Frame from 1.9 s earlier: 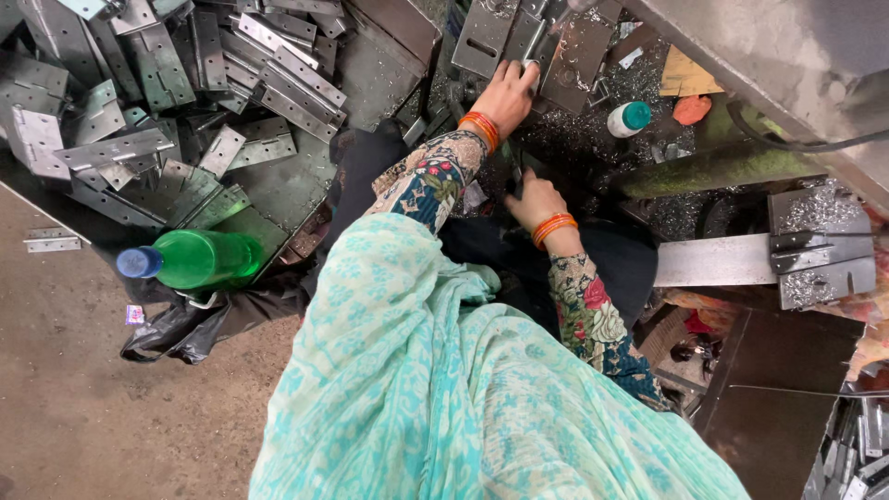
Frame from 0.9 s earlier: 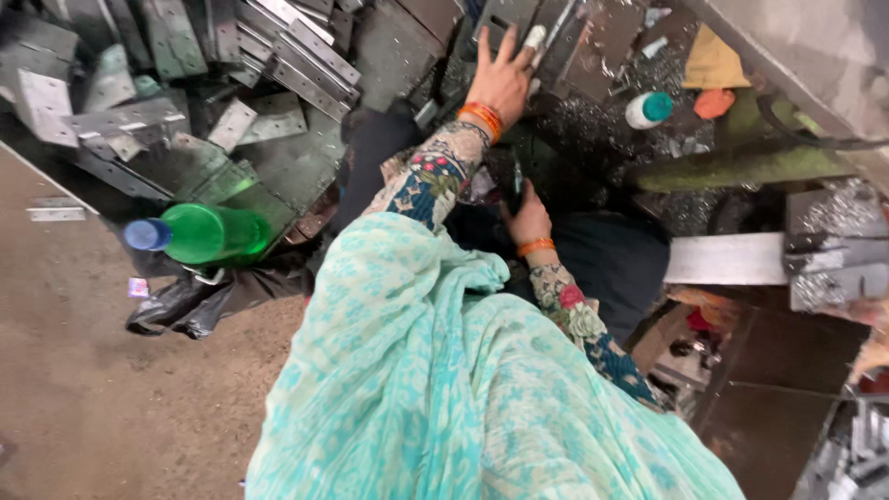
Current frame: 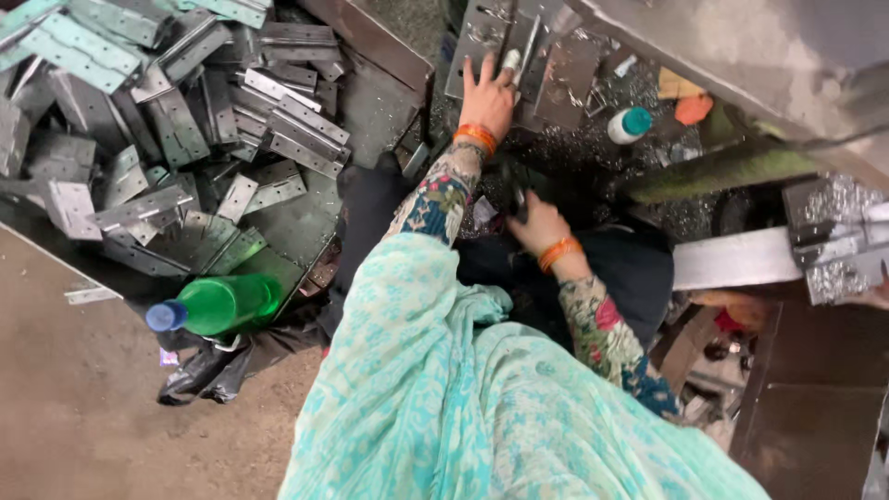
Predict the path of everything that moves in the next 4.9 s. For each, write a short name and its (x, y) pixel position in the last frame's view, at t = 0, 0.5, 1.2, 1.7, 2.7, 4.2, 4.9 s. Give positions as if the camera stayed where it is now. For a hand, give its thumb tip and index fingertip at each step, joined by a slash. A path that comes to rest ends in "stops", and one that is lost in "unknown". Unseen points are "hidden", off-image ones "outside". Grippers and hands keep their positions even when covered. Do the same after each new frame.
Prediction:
dark metal lever handle: (518, 199) (513, 209) (502, 215) (514, 190) (537, 214) (513, 201) (508, 214)
steel hinge: (526, 53) (533, 36) (527, 25) (522, 48) (542, 119) (515, 58) (532, 28)
left hand: (507, 95)/(511, 81) (513, 86)/(513, 74) (506, 75)/(509, 61) (506, 98)/(499, 84) (501, 111)/(505, 97) (500, 98)/(498, 84) (518, 77)/(519, 65)
right hand: (510, 220)/(529, 192) (499, 227)/(520, 202) (494, 231)/(515, 205) (508, 211)/(525, 188) (575, 129)/(585, 118) (503, 223)/(524, 195) (501, 227)/(521, 200)

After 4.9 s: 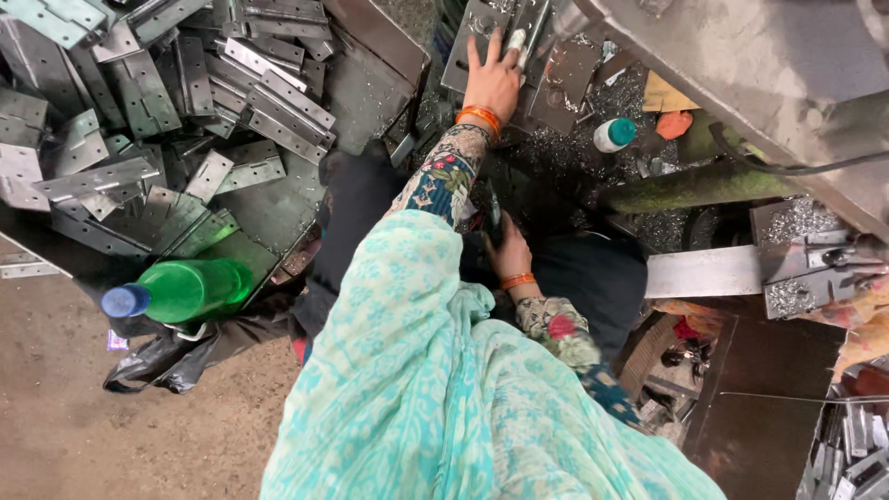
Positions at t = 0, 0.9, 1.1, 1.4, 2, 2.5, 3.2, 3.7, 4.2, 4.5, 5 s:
dark metal lever handle: (493, 217) (498, 205) (498, 200) (495, 213) (487, 197) (487, 196) (501, 195) (500, 193) (500, 204) (493, 214) (488, 217)
steel hinge: (296, 100) (296, 100) (296, 100) (296, 100) (268, 102) (277, 115) (511, 94) (515, 88) (522, 78) (521, 70) (519, 50)
left hand: (513, 82)/(515, 70) (506, 83)/(503, 66) (510, 84)/(506, 65) (517, 75)/(517, 55) (309, 125)/(280, 112) (306, 139)/(272, 132) (478, 97)/(465, 59) (488, 116)/(488, 107) (498, 113)/(499, 93) (502, 113)/(493, 104) (498, 100)/(496, 87)
right hand: (485, 229)/(506, 204) (489, 222)/(510, 194) (488, 227)/(509, 197) (486, 234)/(508, 209) (484, 222)/(500, 193) (486, 222)/(502, 195) (492, 216)/(511, 186) (492, 216)/(513, 189) (489, 230)/(512, 200) (482, 234)/(505, 207) (479, 231)/(502, 204)

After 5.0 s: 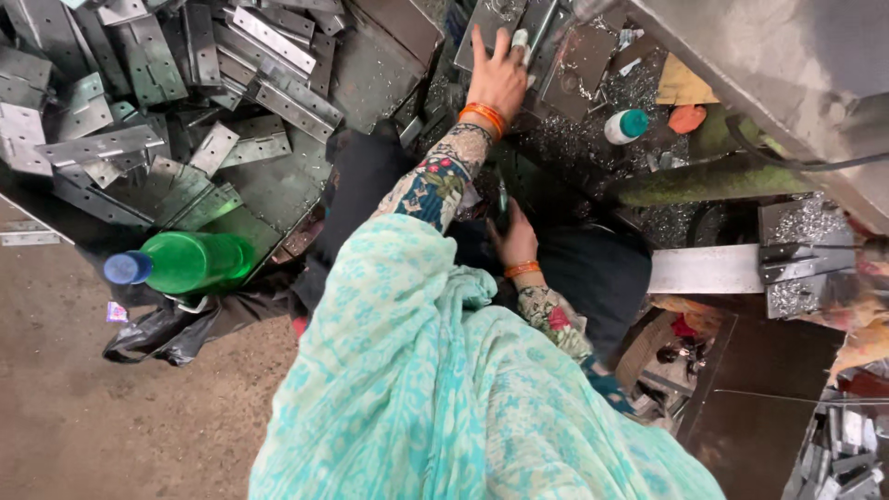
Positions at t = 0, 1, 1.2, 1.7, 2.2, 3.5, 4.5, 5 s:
dark metal lever handle: (500, 206) (520, 189) (514, 194) (514, 193) (517, 181) (535, 206) (510, 204) (520, 187)
steel hinge: (543, 35) (562, 16) (558, 7) (564, 2) (531, 88) (538, 73) (544, 72) (539, 60)
left hand: (517, 86)/(516, 73) (528, 57)/(533, 45) (533, 45)/(538, 33) (533, 50)/(532, 37) (494, 125)/(494, 110) (511, 131)/(508, 97) (505, 115)/(513, 95) (515, 98)/(516, 80)
right hand: (490, 220)/(514, 193) (511, 212)/(531, 183) (504, 219)/(525, 189) (500, 210)/(523, 187) (504, 202)/(524, 181) (522, 142)/(529, 103) (499, 221)/(524, 197) (510, 208)/(529, 184)

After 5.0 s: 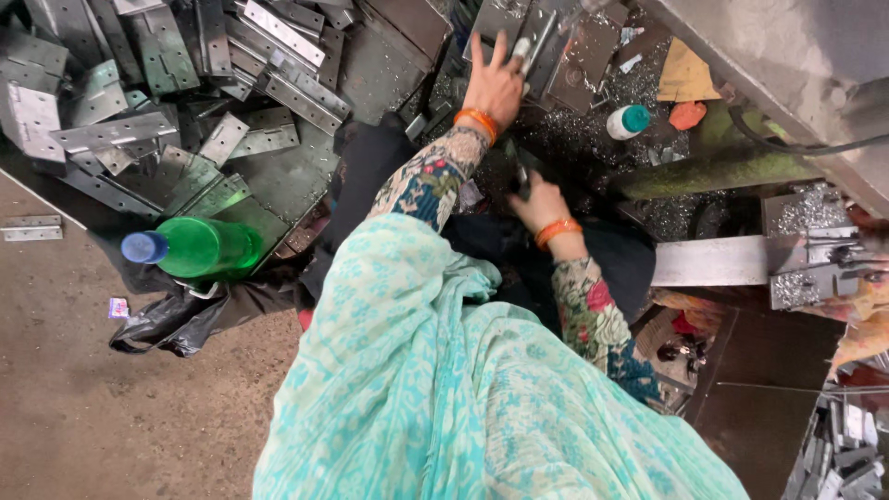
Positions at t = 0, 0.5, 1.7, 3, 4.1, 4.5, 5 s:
dark metal lever handle: (521, 178) (510, 188) (508, 197) (490, 172) (511, 172) (513, 172) (501, 200)
steel hinge: (540, 49) (547, 21) (559, 8) outside outside outside hidden
steel hinge: (307, 100) (307, 100) (307, 100) (265, 112) (526, 69) (534, 63) (541, 56)
left hand: (515, 88)/(516, 70) (523, 69)/(527, 52) (535, 41)/(539, 23) (325, 81)/(292, 64) (490, 75)/(481, 40) (498, 112)/(497, 93) (501, 102)/(505, 83)
right hand: (511, 200)/(530, 175) (501, 208)/(524, 183) (498, 210)/(521, 186) (483, 199)/(505, 171) (499, 193)/(519, 169) (498, 198)/(520, 171) (483, 220)/(507, 192)

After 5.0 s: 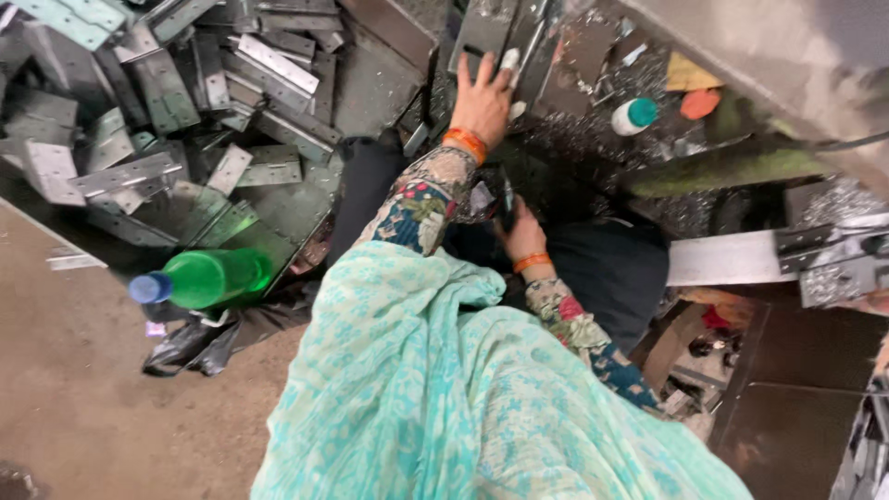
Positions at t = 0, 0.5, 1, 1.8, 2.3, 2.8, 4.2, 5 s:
dark metal lever handle: (506, 201) (510, 196) (498, 205) (498, 197) (507, 196) (500, 201) (518, 163) (530, 199)
steel hinge: (531, 58) (532, 49) (528, 38) (533, 18) (545, 2) outside (520, 83) (525, 61)
left hand: (498, 105)/(501, 86) (512, 83)/(508, 70) (511, 80)/(512, 66) (519, 57)/(523, 45) (520, 34)/(524, 21) (522, 32)/(525, 16) (509, 102)/(504, 88) (505, 117)/(500, 83)
right hand: (490, 222)/(512, 193) (497, 211)/(519, 183) (492, 218)/(515, 190) (491, 220)/(513, 191) (496, 212)/(517, 184) (489, 217)/(513, 189) (524, 174)/(538, 152) (518, 127)/(519, 94)

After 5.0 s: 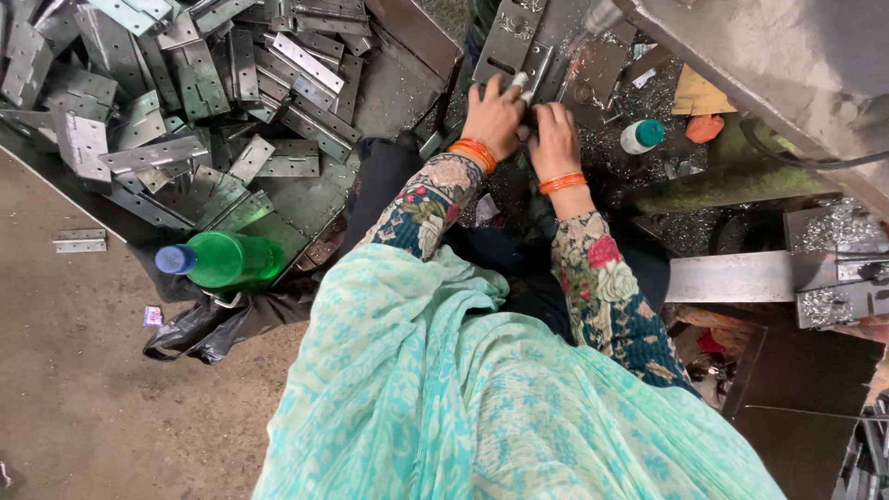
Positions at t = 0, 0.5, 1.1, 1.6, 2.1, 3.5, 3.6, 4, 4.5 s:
dark metal lever handle: (539, 208) (515, 211) (521, 207) (526, 192) (528, 198) (527, 183) (526, 190) (516, 204) (514, 176)
steel hinge: (543, 78) (546, 78) (545, 56) (548, 56) (554, 49) (552, 31) (556, 30) (554, 26) (547, 11)
left hand: (520, 129)/(517, 97) (515, 113)/(523, 98) (524, 99)/(522, 88) (527, 93)/(525, 81) (528, 91)/(534, 77) (534, 72)/(535, 55) (540, 62)/(539, 42) (533, 64)/(537, 51) (354, 110)/(331, 92)
right hand: (532, 139)/(536, 108) (504, 227)/(529, 206) (509, 220)/(534, 194) (515, 217)/(538, 188) (514, 217)/(536, 188) (521, 207)/(541, 178) (518, 210)/(538, 183) (506, 221)/(528, 197) (511, 200)/(530, 174)

